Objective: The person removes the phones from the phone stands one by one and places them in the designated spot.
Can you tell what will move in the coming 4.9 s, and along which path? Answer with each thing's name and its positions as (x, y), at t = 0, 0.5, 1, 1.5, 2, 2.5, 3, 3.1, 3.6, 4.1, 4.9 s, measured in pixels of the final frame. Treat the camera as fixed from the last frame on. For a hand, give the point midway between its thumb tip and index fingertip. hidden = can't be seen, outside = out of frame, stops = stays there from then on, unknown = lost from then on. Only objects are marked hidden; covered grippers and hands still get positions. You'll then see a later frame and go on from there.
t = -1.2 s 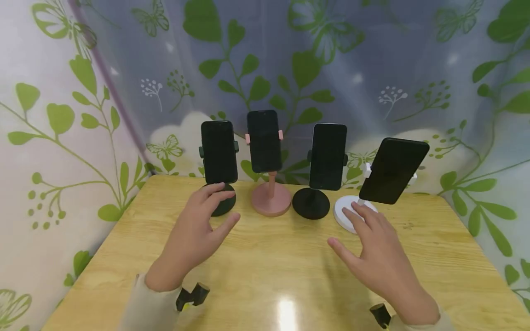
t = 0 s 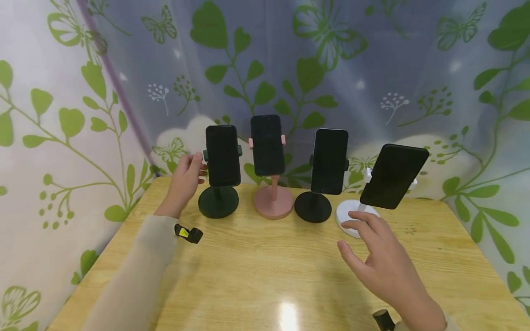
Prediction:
dark green phone stand: (219, 194) (219, 193) (216, 196) (221, 208) (249, 249) (265, 258) (275, 264) (276, 266) (280, 272) (278, 266) (277, 265)
black smartphone in a dark case: (223, 155) (223, 156) (223, 158) (218, 165) (256, 197) (299, 231) (310, 239) (312, 242) (316, 247) (313, 241) (309, 242)
left hand: (205, 155) (213, 154) (212, 159) (203, 167) (238, 191) (274, 220) (286, 230) (288, 232) (292, 236) (289, 231) (286, 229)

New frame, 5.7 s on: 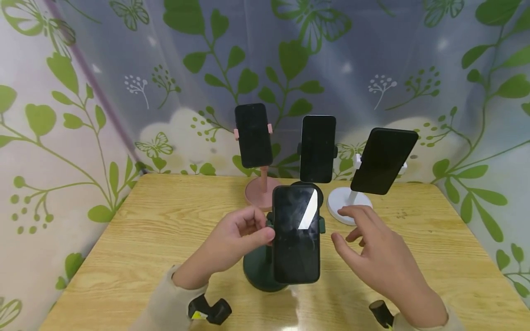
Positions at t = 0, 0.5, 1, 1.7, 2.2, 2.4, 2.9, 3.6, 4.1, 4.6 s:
right hand: (331, 222) (330, 223) (332, 186) (281, 174) (280, 192) (281, 196) (283, 198) stops

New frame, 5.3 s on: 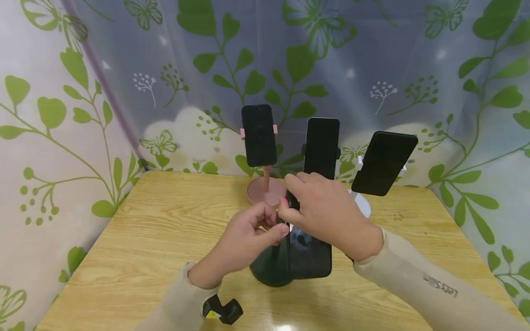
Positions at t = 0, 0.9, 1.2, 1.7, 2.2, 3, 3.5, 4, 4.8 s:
right hand: (292, 199) (291, 200) (291, 200) (292, 201) (292, 201) (293, 200) (294, 202) (292, 203) (294, 211)

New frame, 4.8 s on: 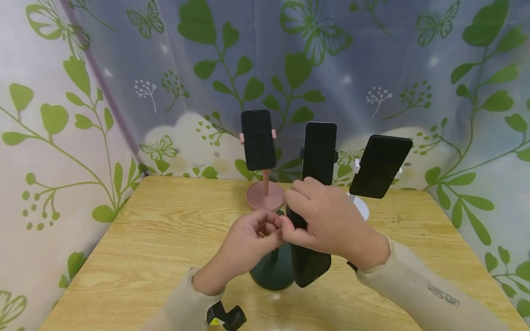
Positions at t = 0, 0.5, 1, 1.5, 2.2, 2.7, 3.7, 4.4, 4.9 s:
black smartphone in a dark case: (309, 243) (341, 295) (380, 307) (394, 310) (380, 277) (365, 270) (358, 266) (359, 268) (353, 258)
right hand: (292, 213) (314, 251) (347, 261) (360, 265) (353, 241) (339, 239) (331, 236) (328, 234) (322, 210)

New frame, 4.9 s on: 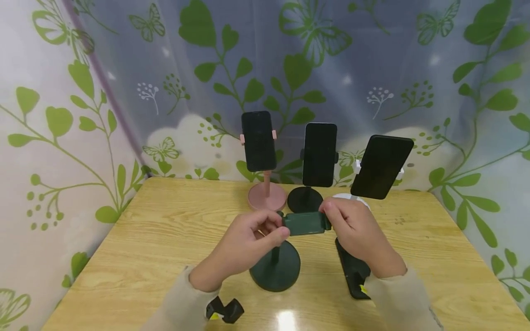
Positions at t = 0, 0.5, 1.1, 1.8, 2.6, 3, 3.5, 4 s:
dark green phone stand: (276, 252) (275, 254) (276, 257) (256, 233) (210, 191) (207, 201) (209, 196) (207, 196)
left hand: (286, 228) (289, 230) (288, 230) (255, 200) (197, 169) (198, 171) (204, 165) (200, 159)
right hand: (322, 211) (322, 208) (315, 212) (309, 200) (290, 212) (290, 213) (295, 210) (296, 211)

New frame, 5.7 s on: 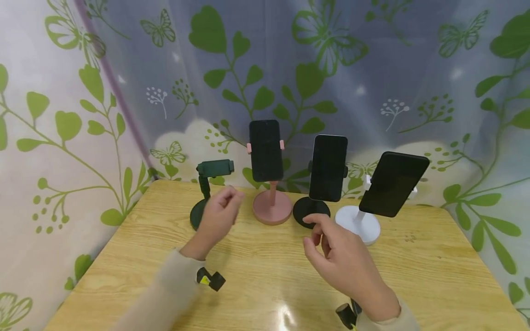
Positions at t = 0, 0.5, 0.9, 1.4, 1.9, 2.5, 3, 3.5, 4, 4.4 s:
pink phone stand: (273, 193) (273, 193) (276, 193) (276, 198) (278, 206) (273, 237) (281, 277) (279, 279) (281, 288) (283, 284)
black smartphone: (266, 150) (266, 150) (267, 151) (268, 156) (270, 164) (274, 187) (295, 222) (303, 231) (303, 236) (295, 229)
left hand: (242, 194) (255, 163) (253, 150) (255, 155) (258, 162) (258, 183) (275, 216) (282, 228) (280, 232) (272, 226)
right hand: (303, 227) (306, 228) (310, 228) (311, 229) (328, 221) (336, 219) (336, 220) (334, 219) (331, 222) (323, 228)

